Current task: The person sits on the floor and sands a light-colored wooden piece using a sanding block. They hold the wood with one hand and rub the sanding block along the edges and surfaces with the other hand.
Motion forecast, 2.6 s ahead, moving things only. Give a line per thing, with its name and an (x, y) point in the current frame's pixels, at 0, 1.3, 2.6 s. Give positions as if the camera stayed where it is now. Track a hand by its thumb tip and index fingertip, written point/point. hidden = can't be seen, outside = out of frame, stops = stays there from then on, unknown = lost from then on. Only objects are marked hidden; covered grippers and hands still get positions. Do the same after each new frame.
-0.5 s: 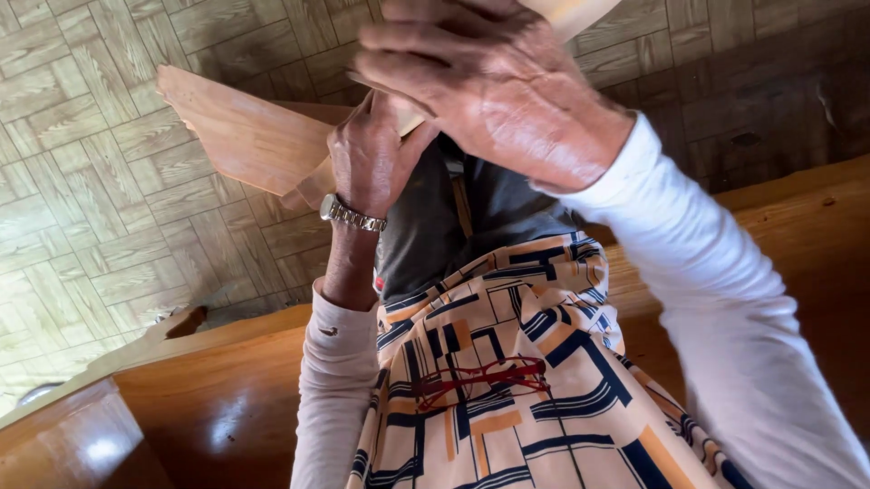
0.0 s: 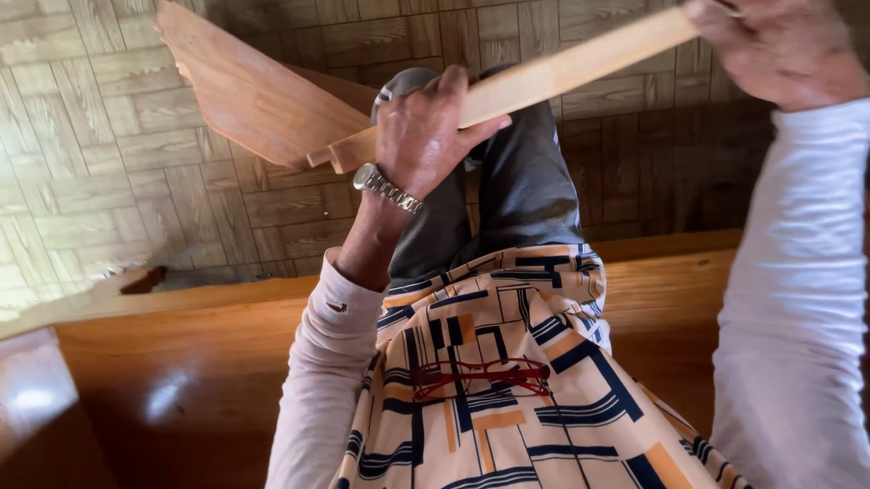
light-colored wooden slat: (523, 84) (500, 87) (503, 81)
reddish sandpaper block: hidden (528, 60) (459, 53)
left hand: (507, 119)/(454, 97) (436, 141)/(398, 118) (426, 145)/(383, 112)

